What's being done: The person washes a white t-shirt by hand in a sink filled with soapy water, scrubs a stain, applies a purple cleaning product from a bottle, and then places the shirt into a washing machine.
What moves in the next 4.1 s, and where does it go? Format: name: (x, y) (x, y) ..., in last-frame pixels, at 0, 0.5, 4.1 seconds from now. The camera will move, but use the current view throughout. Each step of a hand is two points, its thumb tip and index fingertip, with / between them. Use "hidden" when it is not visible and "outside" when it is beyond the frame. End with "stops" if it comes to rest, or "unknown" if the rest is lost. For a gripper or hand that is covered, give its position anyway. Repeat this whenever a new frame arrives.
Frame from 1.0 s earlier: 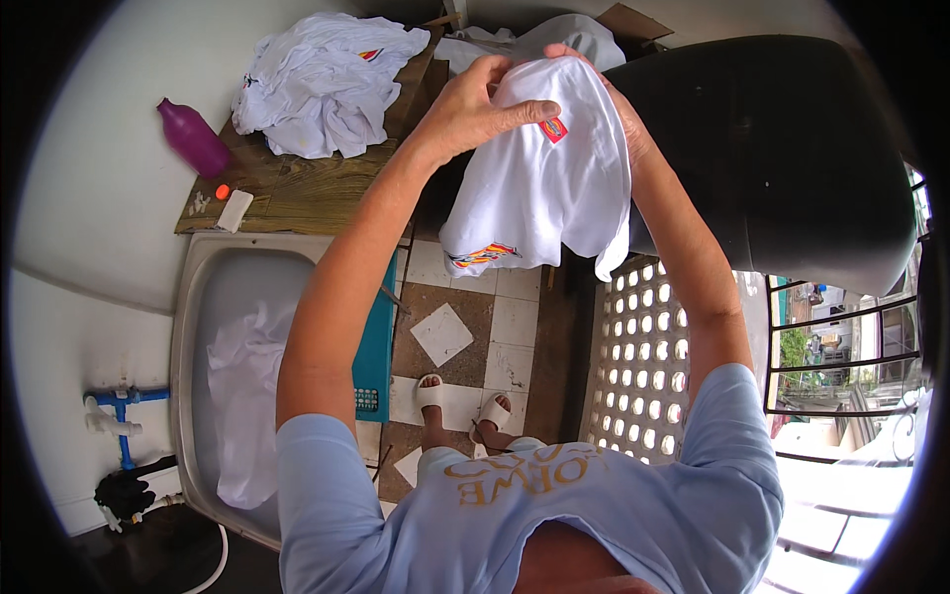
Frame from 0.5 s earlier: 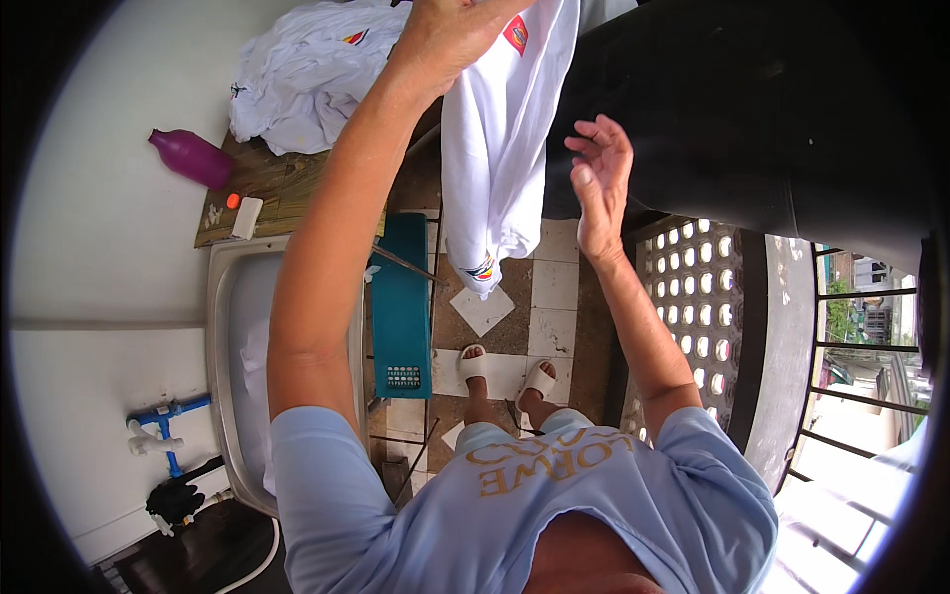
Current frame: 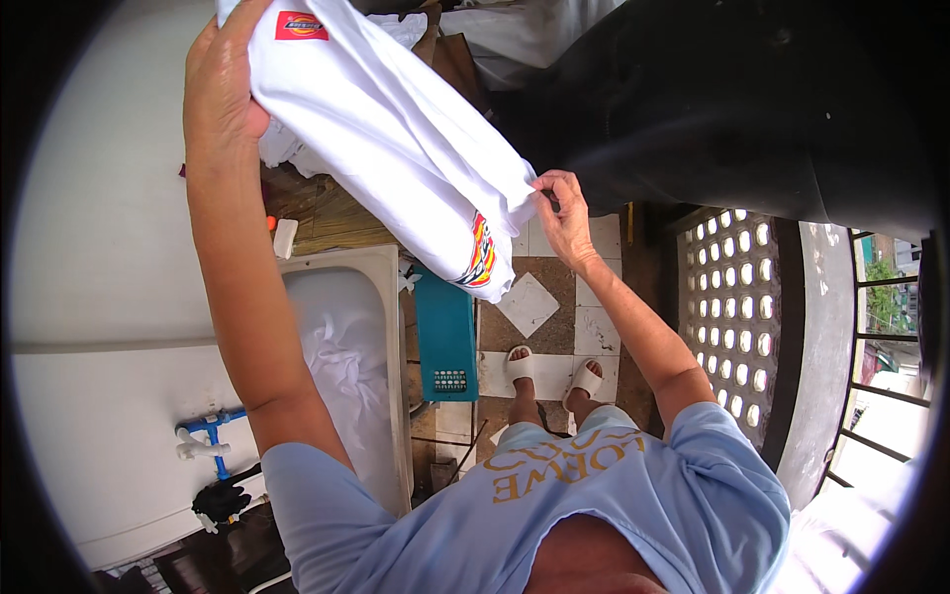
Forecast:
white t-shirt with colorful logo: (393, 141) (338, 173) (709, 217)
left hand: outside (186, 60)/(197, 64) (471, 106)/(499, 104)
right hand: (532, 200)/(539, 185) (527, 151)/(526, 153) unknown

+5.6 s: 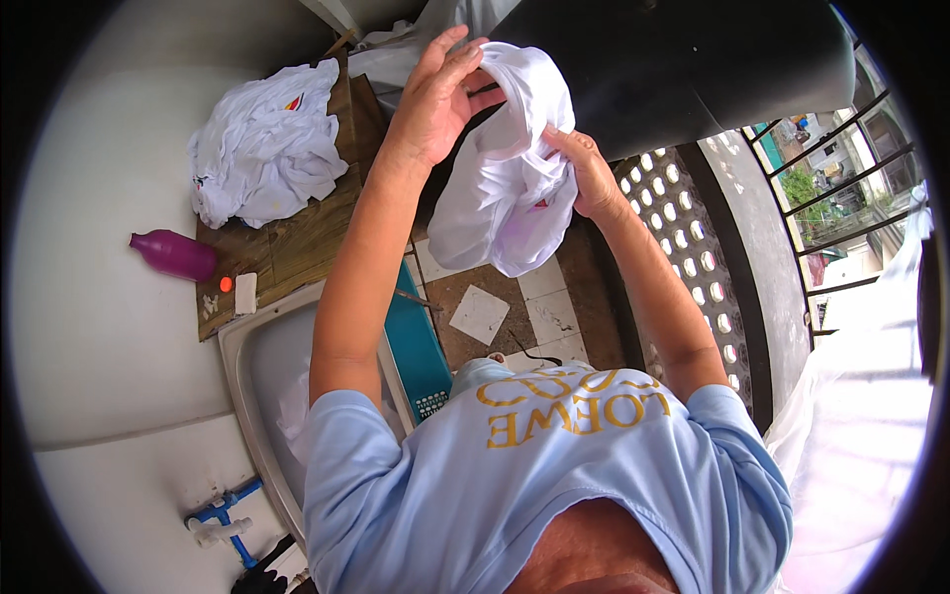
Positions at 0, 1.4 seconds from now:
white t-shirt with colorful logo: (508, 171) (509, 210)
left hand: (475, 54)/(477, 38) (447, 121)/(480, 120)
right hand: (545, 128)/(529, 144) (579, 220)/(572, 213)

